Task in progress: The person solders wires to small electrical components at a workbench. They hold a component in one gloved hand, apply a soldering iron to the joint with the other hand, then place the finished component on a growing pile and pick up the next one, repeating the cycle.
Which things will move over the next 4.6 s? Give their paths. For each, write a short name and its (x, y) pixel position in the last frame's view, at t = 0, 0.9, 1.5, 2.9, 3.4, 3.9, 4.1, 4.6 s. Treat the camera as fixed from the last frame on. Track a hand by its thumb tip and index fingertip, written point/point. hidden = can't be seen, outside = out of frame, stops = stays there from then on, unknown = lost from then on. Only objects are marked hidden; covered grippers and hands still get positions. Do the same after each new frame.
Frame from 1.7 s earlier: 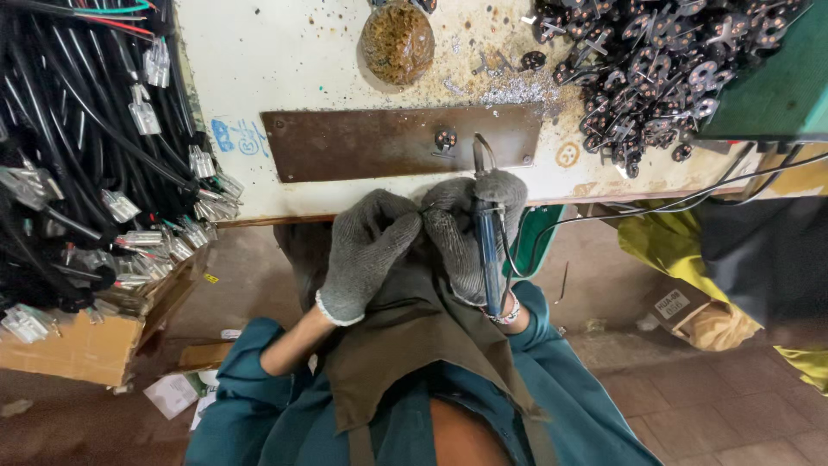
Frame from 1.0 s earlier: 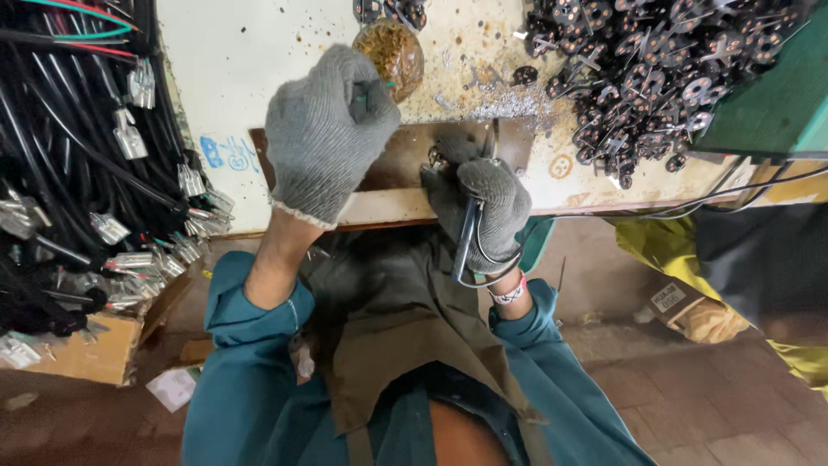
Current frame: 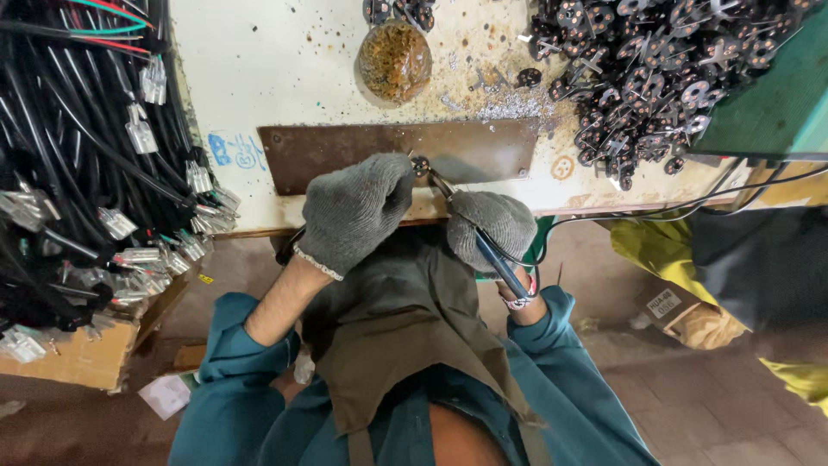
blue-handled soldering iron: (476, 233) (472, 229) (469, 228) (473, 231) (527, 256) (501, 204) (479, 194) (439, 243)
small round black component: (420, 166) (420, 162) (419, 162) (420, 166) (403, 174) (420, 173) stops
black cable with red and green wires: (298, 241) (300, 241) (298, 239) (300, 239) (284, 243) (295, 240) (296, 240) (335, 218)
left hand: (405, 185)/(405, 166) (412, 185)/(409, 172) (411, 181)/(409, 163) (411, 186)/(408, 168) (393, 184)/(391, 185) (414, 187)/(406, 186) (415, 196)/(408, 184) (415, 175)/(398, 179)
right hand: (452, 215)/(458, 204) (447, 212)/(451, 201) (443, 213)/(451, 201) (453, 208)/(457, 199) (490, 207)/(499, 196) (469, 175)/(474, 162) (441, 175)/(466, 160) (420, 223)/(425, 218)

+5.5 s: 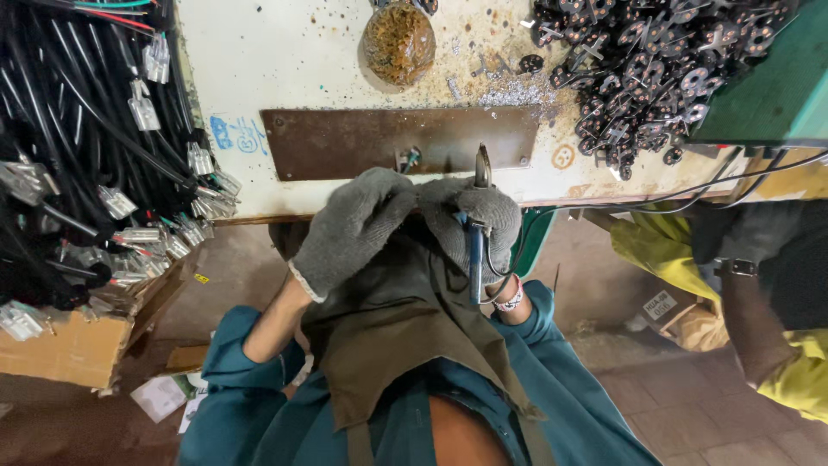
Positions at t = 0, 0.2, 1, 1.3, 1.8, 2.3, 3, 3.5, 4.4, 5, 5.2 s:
blue-handled soldering iron: (477, 229) (484, 209) (482, 208) (485, 206) (487, 205) (489, 203) (509, 201) (463, 213) (467, 204) (484, 209) (478, 231)
small round black component: (411, 157) (403, 143) (409, 149) (412, 146) (413, 149) (416, 149) outside (411, 172) (429, 165) stops
black cable with red and green wires: (404, 172) (396, 166) (405, 170) (406, 166) (410, 170) (413, 168) (361, 46) (418, 208) (420, 168) (298, 233) (298, 231)
left hand: (411, 201)/(406, 188) (400, 199)/(397, 187) (410, 190)/(410, 190) (415, 195)/(408, 185) (417, 194)/(414, 184) (420, 191)/(420, 186) (364, 47)/(354, 34) (411, 211)/(403, 196) (414, 173)/(409, 159) stops
right hand: (429, 202)/(453, 201) (440, 203)/(460, 180) (429, 195)/(455, 175) (432, 198)/(462, 165) (442, 189)/(475, 164) (441, 189)/(474, 165) (477, 168)/(517, 161) (431, 193)/(440, 179) (423, 191)/(445, 170) (440, 193)/(466, 177) (451, 206)/(465, 196)

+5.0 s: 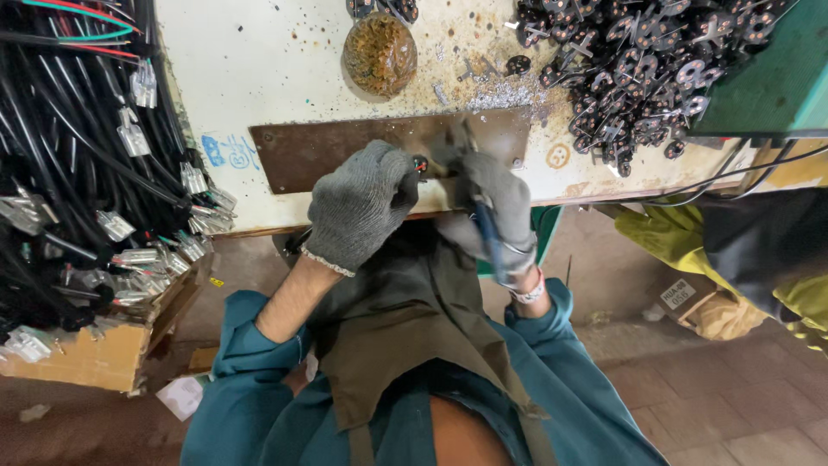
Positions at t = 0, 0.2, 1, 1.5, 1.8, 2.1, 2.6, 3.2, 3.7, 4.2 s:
blue-handled soldering iron: (481, 211) (477, 232) (471, 230) (462, 231) (465, 229) (463, 232) (546, 231) (530, 182) (468, 189) (468, 197)
small round black component: (420, 166) (419, 165) (420, 163) (419, 163) (419, 163) (419, 164) (421, 163) (402, 152) (390, 151) (390, 152)
left hand: (412, 182)/(405, 174) (410, 179)/(404, 171) (417, 178)/(411, 173) (416, 178)/(408, 172) (418, 178)/(409, 174) (416, 182)/(412, 173) (415, 175)/(414, 168) (396, 163)/(395, 163) (383, 160)/(377, 158) (384, 159)/(379, 162)
right hand: (437, 196)/(462, 180) (450, 208)/(462, 198) (447, 212)/(449, 204) (442, 213)/(440, 205) (444, 216)/(445, 204) (438, 220)/(446, 205) (508, 202)/(519, 192) (498, 107)/(523, 111) (435, 161)/(462, 148) (454, 172)/(456, 151)

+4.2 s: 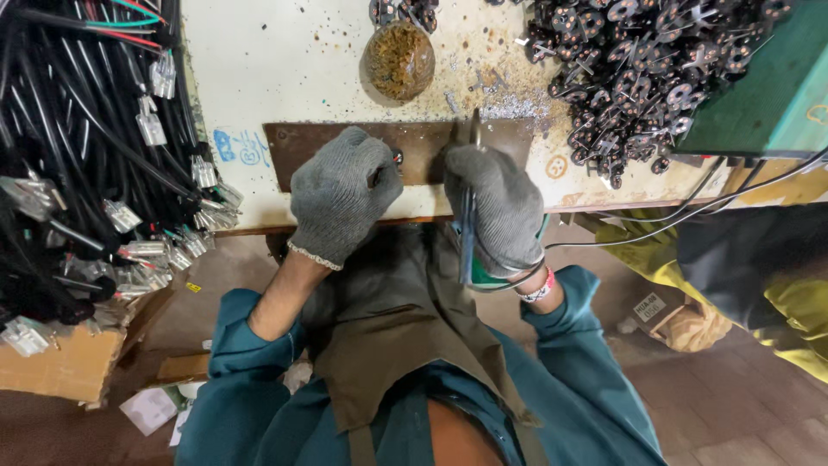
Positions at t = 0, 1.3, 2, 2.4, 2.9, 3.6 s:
blue-handled soldering iron: (470, 203) (472, 223) (487, 203) (496, 199) (490, 197) (487, 197)
small round black component: (396, 157) hidden (432, 207) hidden hidden hidden
left hand: (389, 164)/(385, 166) (419, 199)/(414, 186) (369, 214)/(361, 204) (498, 209)/(508, 175) (51, 190)/outside (88, 232)/(54, 216)
right hand: (456, 179)/(461, 158) (456, 184)/(478, 177) (450, 172)/(486, 165) (464, 173)/(495, 160) (454, 171)/(489, 164) (457, 172)/(488, 159)

